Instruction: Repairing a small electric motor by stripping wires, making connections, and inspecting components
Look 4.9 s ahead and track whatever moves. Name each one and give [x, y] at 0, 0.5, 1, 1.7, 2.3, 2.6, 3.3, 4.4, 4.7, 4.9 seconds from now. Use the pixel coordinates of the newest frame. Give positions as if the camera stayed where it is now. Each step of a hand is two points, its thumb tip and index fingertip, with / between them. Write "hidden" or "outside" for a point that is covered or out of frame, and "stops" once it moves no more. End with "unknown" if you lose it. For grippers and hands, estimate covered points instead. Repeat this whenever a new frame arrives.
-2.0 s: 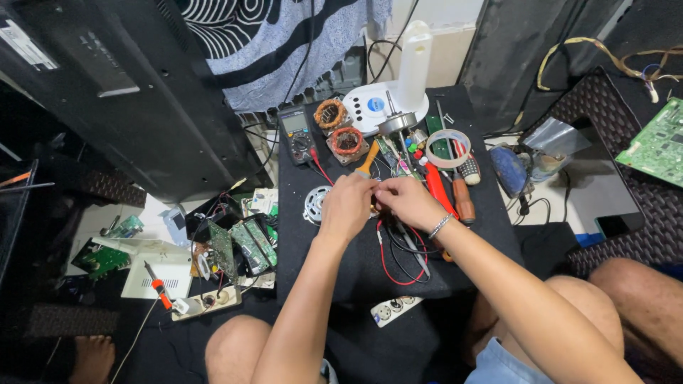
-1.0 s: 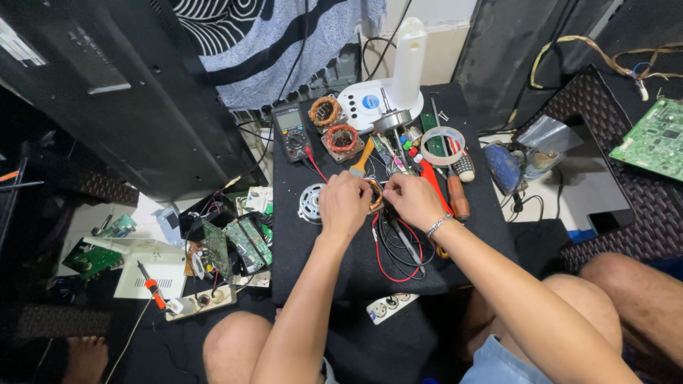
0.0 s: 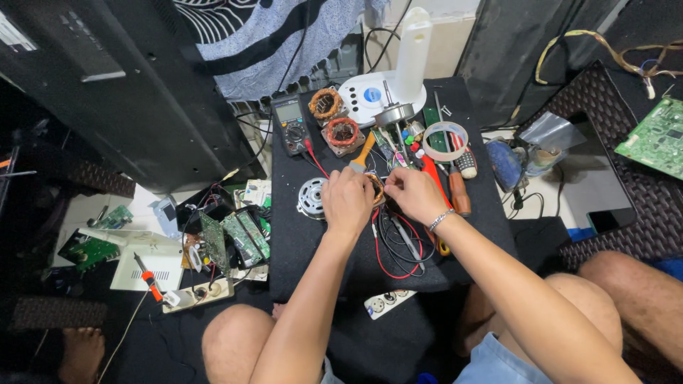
left hand: [369, 187]/[365, 189] [370, 188]/[366, 188] [374, 186]/[368, 187] [376, 188]/[367, 187] [370, 184]/[366, 187] [370, 182]/[366, 184] [374, 193]/[362, 174] stops
right hand: [387, 192]/[388, 189] [386, 192]/[387, 188] [388, 182]/[384, 178] [384, 181]/[376, 177] stops

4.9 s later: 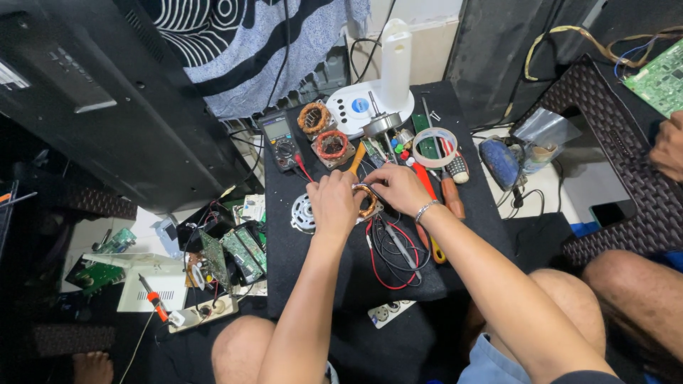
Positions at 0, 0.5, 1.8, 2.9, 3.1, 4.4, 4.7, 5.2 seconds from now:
copper-wound motor stator with black cable: [365, 202] [364, 204] [365, 206] [364, 205] [365, 205] [359, 203] [363, 202] [355, 185]
left hand: [364, 198]/[354, 184] [364, 200]/[353, 187] [365, 191]/[361, 187] [364, 196]/[361, 188] [362, 195]/[359, 193] [348, 190]/[350, 188] [362, 197]/[352, 189] [344, 176]/[340, 173]
right hand: [374, 188]/[366, 183] [374, 192]/[367, 186] [373, 186]/[375, 187] [377, 197]/[367, 191] [376, 196]/[367, 191] [367, 193]/[374, 193] [366, 191]/[376, 190] [407, 192]/[396, 181]

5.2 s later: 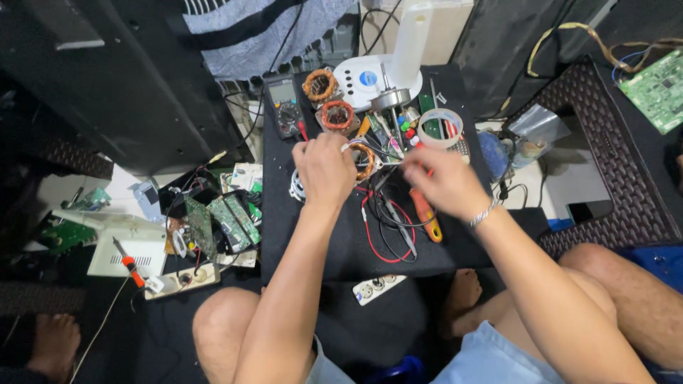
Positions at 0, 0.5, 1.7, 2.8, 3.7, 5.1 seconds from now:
copper-wound motor stator with black cable: [360, 162] [356, 166] [359, 168] [339, 180] [371, 182] [368, 181]
left hand: [350, 152]/[346, 148] [344, 156]/[340, 151] [344, 160]/[342, 158] [323, 170]/[319, 172] [383, 152]/[383, 149] [361, 165]/[354, 165]
right hand: [413, 173]/[404, 162] [389, 213]/[386, 213] [385, 207]/[386, 207] [357, 201]/[359, 207] [386, 161]/[388, 153] [382, 179]/[386, 179]

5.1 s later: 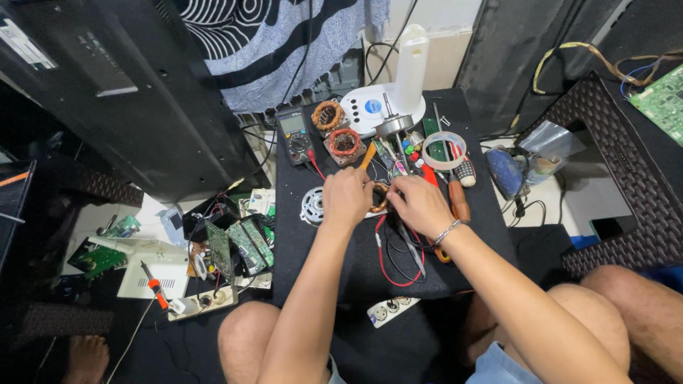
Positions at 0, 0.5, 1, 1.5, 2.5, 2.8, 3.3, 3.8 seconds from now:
copper-wound motor stator with black cable: [378, 198] [377, 201] [371, 200] [368, 202] [378, 169] [385, 164] [376, 177] [374, 180]
round silver motor end cover: [314, 206] [314, 206] [332, 206] [310, 192] [349, 174] [351, 172] [357, 181] [362, 183]
left hand: [371, 183]/[365, 183] [365, 181]/[362, 181] [345, 225]/[332, 182] [312, 164]/[308, 164] [328, 154]/[342, 141] [323, 158]/[332, 142] [339, 153]/[356, 149] [340, 158]/[360, 148]
right hand: [391, 195]/[396, 196] [399, 182]/[401, 182] [388, 205]/[364, 168] [372, 224]/[363, 180] [356, 192]/[378, 136] [367, 167]/[387, 145] [358, 202]/[374, 146] [355, 203]/[372, 150]

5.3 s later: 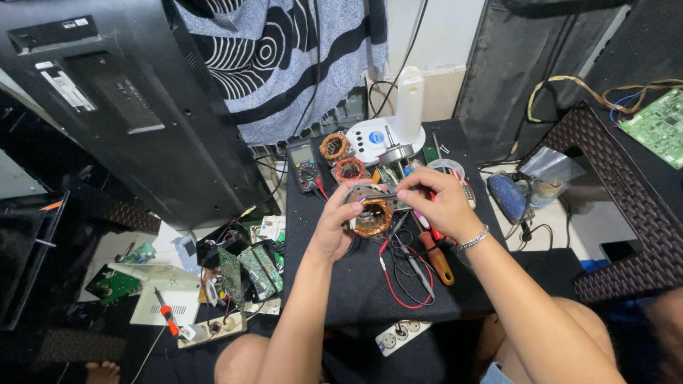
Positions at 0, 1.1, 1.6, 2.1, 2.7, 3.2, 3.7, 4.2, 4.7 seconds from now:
copper-wound motor stator with black cable: [371, 217] [384, 202] [392, 208] [395, 210] [400, 228] [388, 204] [383, 212] [393, 215] [402, 233]
round silver motor end cover: [363, 195] [344, 191] [378, 194] [381, 208] [383, 218] [370, 210] [366, 215] [373, 212] [379, 221]
left hand: [359, 206]/[370, 179] [350, 178]/[343, 173] [374, 196]/[376, 179] [382, 201]/[381, 186] [381, 223]/[395, 197] [363, 194]/[372, 183] [349, 188]/[377, 187] [394, 222]/[385, 200] [403, 248]/[395, 206]
right hand: [399, 196]/[398, 193] [380, 222]/[388, 176] [387, 226]/[391, 161] [373, 233]/[392, 157] [418, 184]/[409, 172] [383, 236]/[394, 170] [388, 241]/[384, 180] [387, 228]/[383, 184] [427, 177]/[410, 167]

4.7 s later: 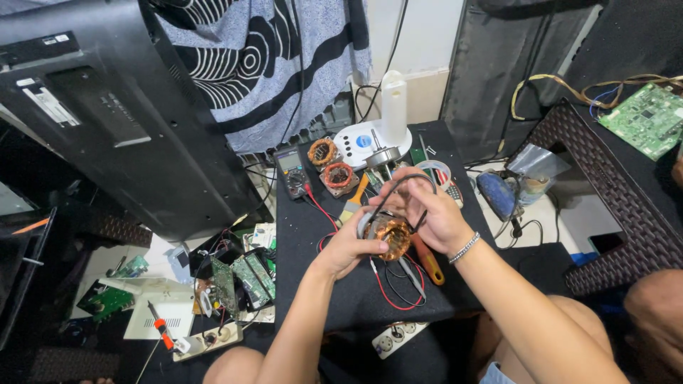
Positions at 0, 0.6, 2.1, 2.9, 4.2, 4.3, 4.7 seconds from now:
copper-wound motor stator with black cable: [390, 236] [388, 237] [379, 234] [370, 224] [376, 215] stops
round silver motor end cover: [367, 225] [369, 223] [365, 212] stops
left hand: [391, 251]/[382, 209] [374, 217]/[381, 207] [363, 221]/[378, 197] [351, 208]/[362, 197] [343, 200]/[360, 184] stops
right hand: [411, 180]/[394, 171] [437, 169]/[427, 165] [399, 214]/[403, 213] [370, 253]/[375, 199] [375, 237]/[379, 189] [377, 237]/[379, 190] [378, 237]/[373, 187]

